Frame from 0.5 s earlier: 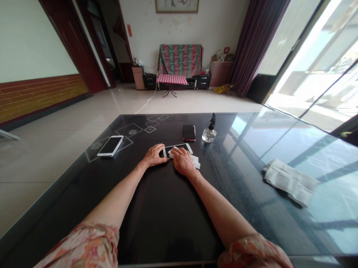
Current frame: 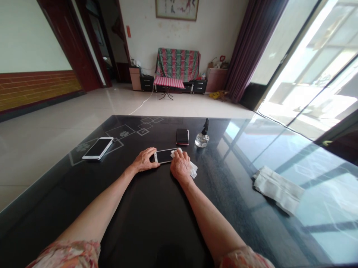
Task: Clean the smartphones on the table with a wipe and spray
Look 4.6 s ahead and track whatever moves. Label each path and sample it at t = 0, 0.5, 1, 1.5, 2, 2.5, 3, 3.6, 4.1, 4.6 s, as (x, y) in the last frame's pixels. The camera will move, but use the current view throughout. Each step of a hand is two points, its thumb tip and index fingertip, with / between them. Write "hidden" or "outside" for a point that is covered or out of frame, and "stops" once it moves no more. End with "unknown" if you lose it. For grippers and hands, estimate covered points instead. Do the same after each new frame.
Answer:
white wipe: (190, 166) (181, 165) (192, 160) (179, 165) (192, 161) (180, 162) (187, 159) (184, 164) (179, 162) (189, 164)
right hand: (175, 158)/(173, 152) (161, 160)/(158, 157) (176, 153)/(173, 149) (159, 163)/(155, 157) (177, 154)/(174, 149) (162, 160)/(156, 155) (171, 153)/(169, 148) (168, 158)/(166, 153) (163, 157)/(162, 151) (173, 156)/(172, 150)

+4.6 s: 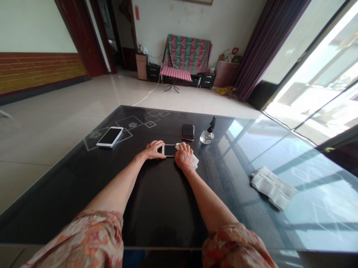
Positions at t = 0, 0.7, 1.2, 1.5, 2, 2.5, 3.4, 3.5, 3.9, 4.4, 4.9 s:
white smartphone: (174, 150) (174, 150) (176, 150) (173, 148) (168, 149) (167, 148) (168, 145) stops
white wipe: (192, 159) (199, 160) (185, 160) (188, 161) (188, 161) (185, 159) stops
left hand: (164, 157)/(165, 144) (164, 157)/(164, 145) (164, 157)/(164, 145) (166, 158)/(163, 147) (166, 160)/(157, 156) (160, 159)/(159, 156) (162, 155)/(163, 149) stops
right hand: (179, 150)/(178, 145) (183, 150)/(182, 146) (167, 155)/(165, 148) (174, 152)/(174, 146) (174, 153)/(172, 147) (172, 153)/(167, 147) (172, 152)/(169, 152) (171, 153)/(169, 154) (171, 154)/(169, 152) (170, 155)/(168, 154) (170, 155)/(166, 154)

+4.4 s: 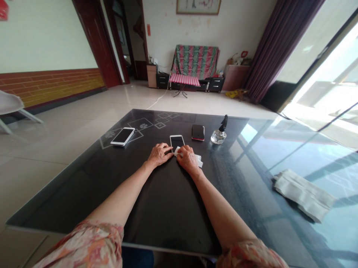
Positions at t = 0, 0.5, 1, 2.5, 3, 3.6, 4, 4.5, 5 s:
white smartphone: (178, 144) (177, 143) (177, 143) (179, 141) stops
white wipe: (196, 159) (196, 159) (196, 158) (182, 148) (182, 144) (198, 153) (185, 144) (195, 151) (198, 152)
left hand: (172, 154)/(172, 148) (172, 153)/(173, 148) (171, 152)/(173, 147) (173, 148)/(176, 146) (172, 149)/(176, 146) (173, 145)/(175, 144) stops
right hand: (180, 154)/(177, 153) (180, 154)/(176, 153) (182, 153)/(178, 151) (184, 149)/(181, 148) (185, 145)/(182, 144) (186, 145)/(182, 143) (186, 144)/(183, 142) (178, 148)/(174, 148) (182, 146)/(180, 147)

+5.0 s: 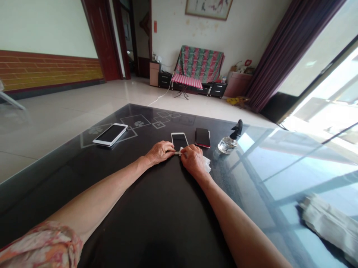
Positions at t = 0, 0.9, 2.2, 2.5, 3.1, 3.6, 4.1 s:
white smartphone: (180, 143) (180, 143) (178, 143) (175, 145) (171, 150) (166, 151) (160, 147)
left hand: (174, 152)/(176, 154) (174, 152)/(176, 154) (173, 150)/(173, 151) (173, 149)/(171, 143) (161, 157)/(170, 143) (176, 162)/(181, 148) (167, 155)/(172, 136)
right hand: (184, 153)/(181, 153) (180, 154)/(178, 155) (186, 153)/(182, 153) (188, 151)/(184, 150) (192, 149)/(189, 147) (192, 149)/(189, 147) (189, 149)/(185, 147)

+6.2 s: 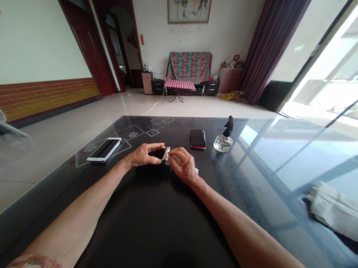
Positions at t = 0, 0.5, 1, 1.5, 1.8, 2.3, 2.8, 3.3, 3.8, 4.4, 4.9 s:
white smartphone: (153, 155) (157, 152) (156, 154) (155, 155) (156, 155) (152, 153) (153, 156) (154, 156) (154, 157) (160, 162) (160, 162)
white wipe: (182, 162) (187, 159) (184, 162) (184, 163) (185, 162) (184, 162) (182, 161) (183, 161) (184, 161) (200, 166) (199, 166)
left hand: (160, 162)/(165, 145) (162, 162)/(168, 144) (161, 163)/(167, 146) (160, 163)/(167, 146) (160, 163)/(166, 146) (154, 159)/(163, 143) (153, 163)/(165, 147) (154, 163)/(165, 147) (154, 164)/(165, 147) (161, 174)/(172, 155) (156, 171)/(172, 157)
right hand: (171, 156)/(167, 155) (178, 151)/(174, 148) (173, 156)/(169, 154) (172, 157)/(168, 156) (173, 157)/(169, 155) (173, 157)/(169, 155) (172, 155)/(167, 152) (172, 155)/(167, 153) (173, 154)/(169, 152) (180, 152)/(177, 150) (179, 155)/(175, 153)

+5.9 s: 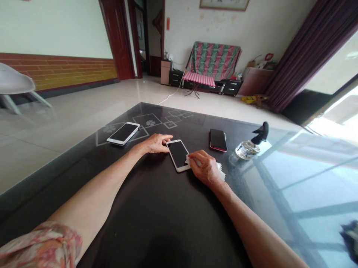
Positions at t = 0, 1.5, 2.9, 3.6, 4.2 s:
white smartphone: (179, 155) (189, 160) (189, 160) (192, 153) (190, 153)
white wipe: (217, 169) (204, 185) (235, 197) stops
left hand: (168, 151)/(173, 137) (180, 160)/(180, 140) (183, 164)/(182, 141) (182, 147)/(180, 138) (182, 149)/(181, 139)
right hand: (191, 159)/(187, 158) (200, 175)/(194, 173) (186, 175)/(194, 159) (200, 146)/(195, 154) (190, 157)/(196, 153)

